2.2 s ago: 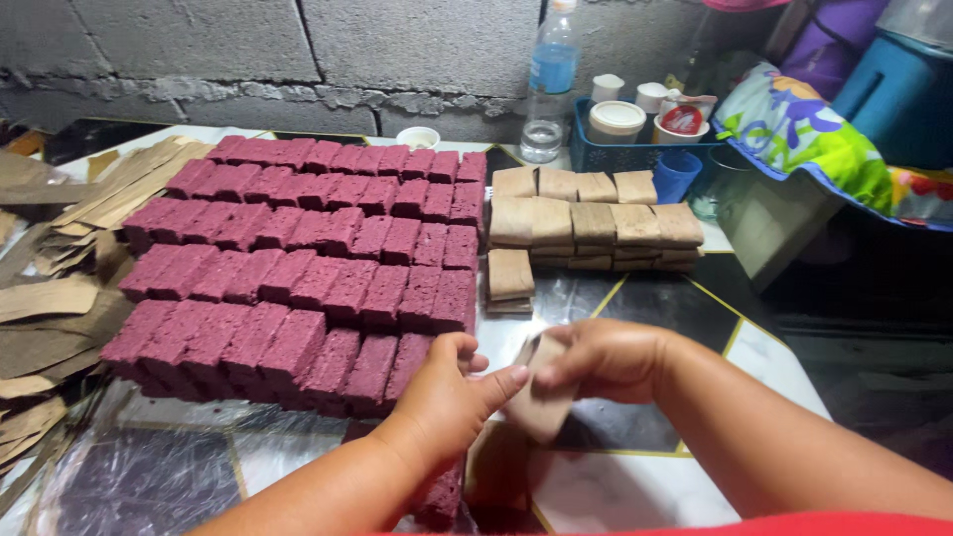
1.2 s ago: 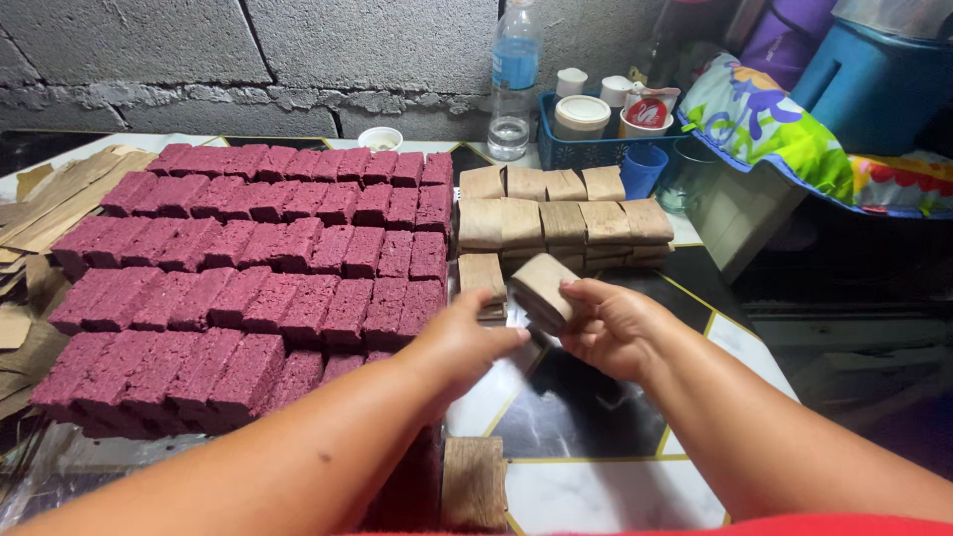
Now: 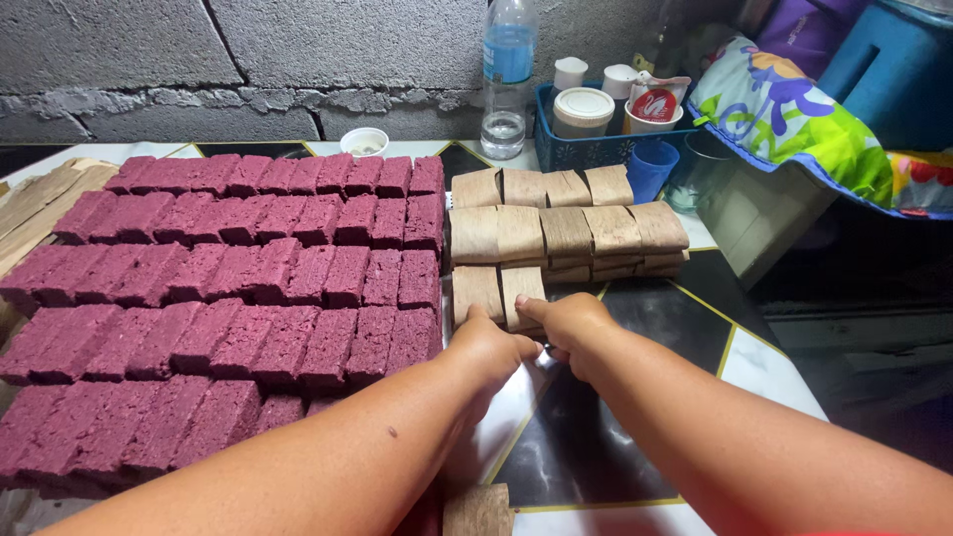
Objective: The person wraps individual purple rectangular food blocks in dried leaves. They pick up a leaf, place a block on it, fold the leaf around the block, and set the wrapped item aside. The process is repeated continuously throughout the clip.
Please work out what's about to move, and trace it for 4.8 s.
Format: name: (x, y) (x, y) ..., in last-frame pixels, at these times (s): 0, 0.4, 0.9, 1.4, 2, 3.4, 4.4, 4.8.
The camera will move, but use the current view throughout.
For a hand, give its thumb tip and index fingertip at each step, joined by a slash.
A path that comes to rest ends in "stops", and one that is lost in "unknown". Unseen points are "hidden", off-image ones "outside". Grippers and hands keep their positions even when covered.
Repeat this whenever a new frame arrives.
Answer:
leaf-wrapped packet: (479, 511) (479, 511) outside (538, 369) (523, 359) (568, 309) (572, 325) (572, 325)
left hand: (537, 349)/(497, 313) (497, 331)/(479, 280) (497, 400)/(491, 355) (529, 399)/(483, 374) (523, 379)/(494, 340) (536, 420)/(493, 371) (535, 436)/(489, 383) (499, 417)/(472, 367)
right hand: (518, 299)/(531, 323) (490, 394)/(502, 388) outside/(484, 516) (555, 376)/(547, 357) (551, 352)/(530, 356) (574, 331)/(596, 310) (563, 327)/(581, 288) (550, 310)/(567, 273)

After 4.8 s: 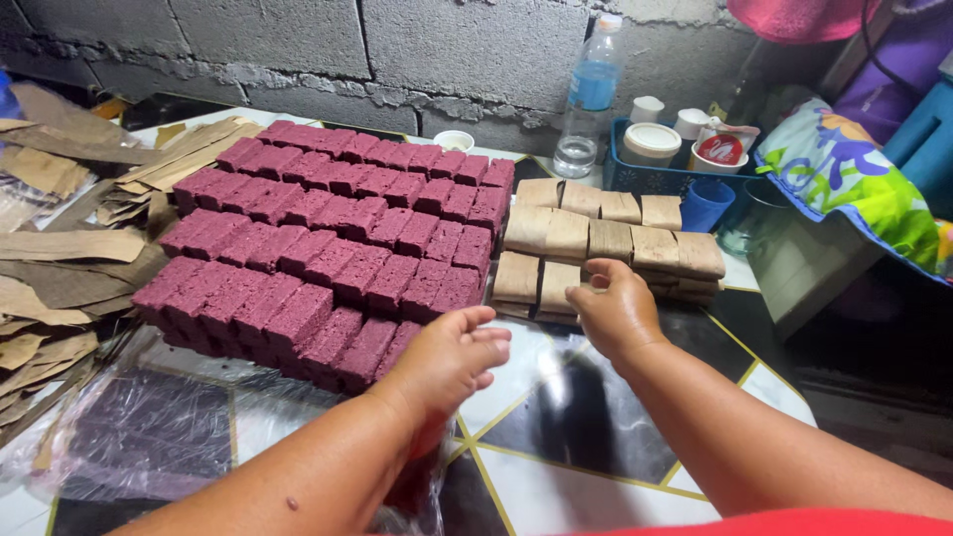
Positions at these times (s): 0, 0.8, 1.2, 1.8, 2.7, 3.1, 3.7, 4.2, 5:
dark tapered dried leaf: hidden hidden hidden (60, 309) (3, 222) (22, 254) (53, 269) (23, 269) (77, 271)
left hand: (507, 348)/(494, 315) (174, 276)/(180, 265) (42, 320)/(59, 284) (76, 342)/(50, 301) outside outside/(68, 265) (48, 307)/(83, 301) (8, 291)/(7, 288) (60, 365)/(38, 337)
right hand: (570, 289)/(591, 265) (344, 247)/(364, 231) (271, 243)/(289, 232) (209, 248)/(228, 238) (65, 236)/(68, 247) (30, 267)/(48, 271) (71, 284)/(90, 296) (109, 280)/(132, 288) (146, 286)/(162, 295)

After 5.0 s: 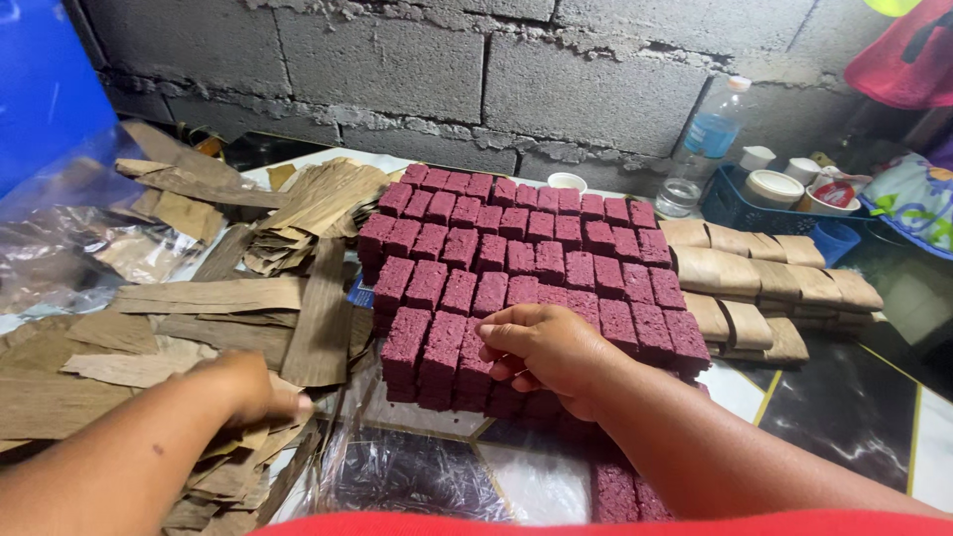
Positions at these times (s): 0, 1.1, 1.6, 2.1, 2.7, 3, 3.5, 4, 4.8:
dried leaf strip: hidden (445, 345) (444, 390) (498, 416) (540, 434) (542, 446) (556, 465) (604, 469) (768, 394)
purple food block: (615, 493) (615, 493) (615, 493) (615, 493) (611, 504) (609, 503) (618, 499) (636, 443) (707, 408)
left hand: (301, 410)/(259, 382) (439, 303)/(445, 322) (437, 352)/(444, 352) (487, 383)/(505, 395) (518, 394)/(540, 411) (512, 400)/(539, 415) (513, 398)/(551, 426) (538, 358)/(590, 396) (635, 315)/(685, 340)
right hand: (486, 331)/(480, 338) (472, 321)/(469, 321) (524, 419)/(517, 320) (593, 398)/(597, 346) outside/(601, 463) outside/(597, 454) outside/(610, 449) (634, 517)/(610, 369) (742, 463)/(744, 439)

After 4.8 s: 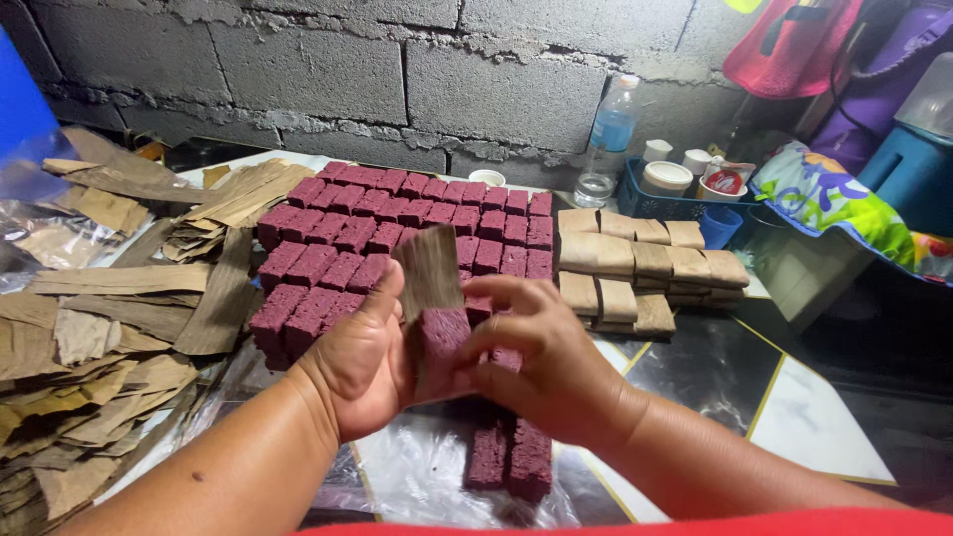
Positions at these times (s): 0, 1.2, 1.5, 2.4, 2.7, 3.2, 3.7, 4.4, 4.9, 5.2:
dried leaf strip: (433, 305) (541, 390) (564, 388) (593, 400) (556, 383) stops
dried leaf strip: hidden hidden hidden hidden hidden hidden (90, 339) (359, 315) (411, 385) (433, 403)
left hand: (388, 259)/(465, 289) (515, 361)/(514, 335) (508, 344)/(531, 340) (476, 356)/(480, 364) (356, 345)/(365, 344) (104, 358)/(90, 335) (73, 339)/(60, 313) (329, 363)/(359, 346) (414, 369)/(426, 380) (438, 397)/(447, 402)
right hand: (468, 381)/(467, 359) (544, 392)/(523, 369) (562, 420)/(550, 357) (589, 384)/(612, 363) (576, 321)/(603, 299) (472, 295)/(493, 264) (430, 301)/(446, 274) (370, 326)/(377, 315) (536, 399)/(582, 401) (500, 438)/(573, 412)

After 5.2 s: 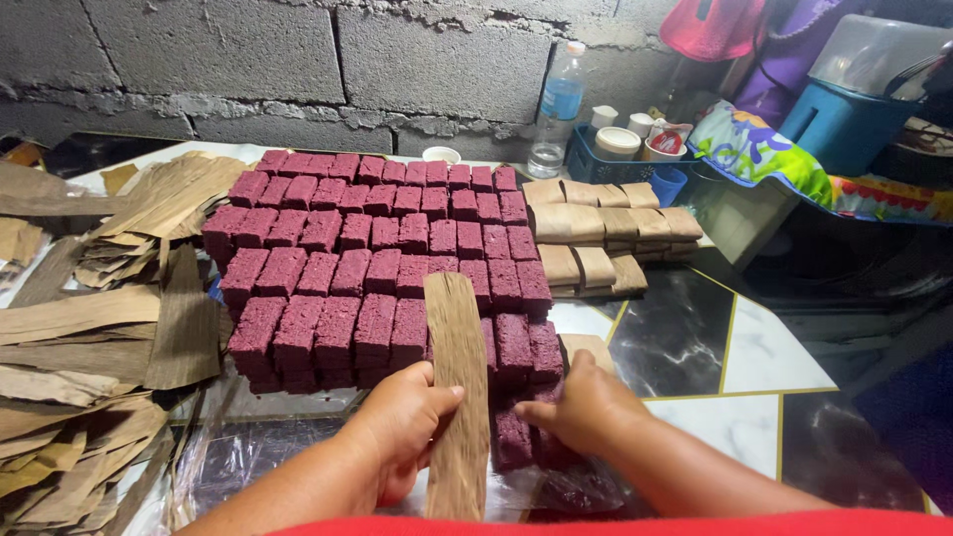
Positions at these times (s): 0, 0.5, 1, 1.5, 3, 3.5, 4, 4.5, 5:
dried leaf strip: (457, 393) (452, 392) (436, 387) (443, 396) (362, 287) (428, 408) (547, 380) (644, 353) (621, 360)
purple food block: (554, 432) (555, 420) (532, 414) (531, 404) (439, 304) hidden hidden hidden hidden
left hand: (462, 386)/(470, 390) (439, 360)/(458, 363) (424, 345)/(453, 350) (429, 347)/(465, 358) (449, 332)/(469, 287) (484, 356)/(509, 318) (470, 328)/(498, 326) (489, 354)/(496, 356) (463, 370)/(467, 372)
right hand: (524, 413)/(584, 375) (547, 407)/(585, 363) (522, 397)/(558, 354) (527, 380)/(554, 354) (464, 332)/(485, 284) (471, 331)/(456, 310) (520, 396)/(501, 347) (606, 312)/(600, 312) (585, 323)/(584, 322)

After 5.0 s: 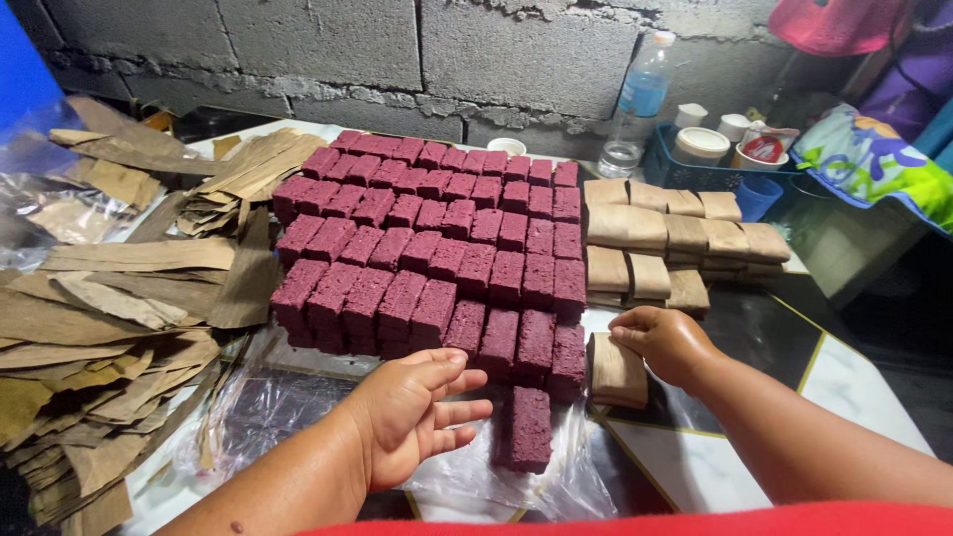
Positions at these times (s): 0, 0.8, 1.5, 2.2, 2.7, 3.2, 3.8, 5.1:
dried leaf strip: (616, 371) (412, 342) (412, 342) (412, 342) (412, 342) (412, 342) (412, 342) hidden
wide dried leaf strip: hidden (117, 333) (311, 335) (415, 316) (413, 346) (420, 370) (405, 352) (430, 367)
purple food block: (529, 427) (529, 427) (529, 427) (529, 427) (509, 414) (486, 359) (408, 319) hidden
left hand: (459, 355)/(469, 358) (158, 335)/(162, 307) (298, 214)/(318, 228) (415, 282)/(450, 301) (407, 310)/(432, 323) (402, 300)/(448, 335) (349, 246)/(426, 286) (435, 349)/(467, 323)
right hand: (615, 333)/(616, 332) (514, 245)/(519, 240) (341, 288)/(346, 285) (457, 310)/(443, 261) (489, 434)/(539, 434) (459, 375)/(502, 370) (405, 422)/(437, 276) (451, 336)/(445, 311)

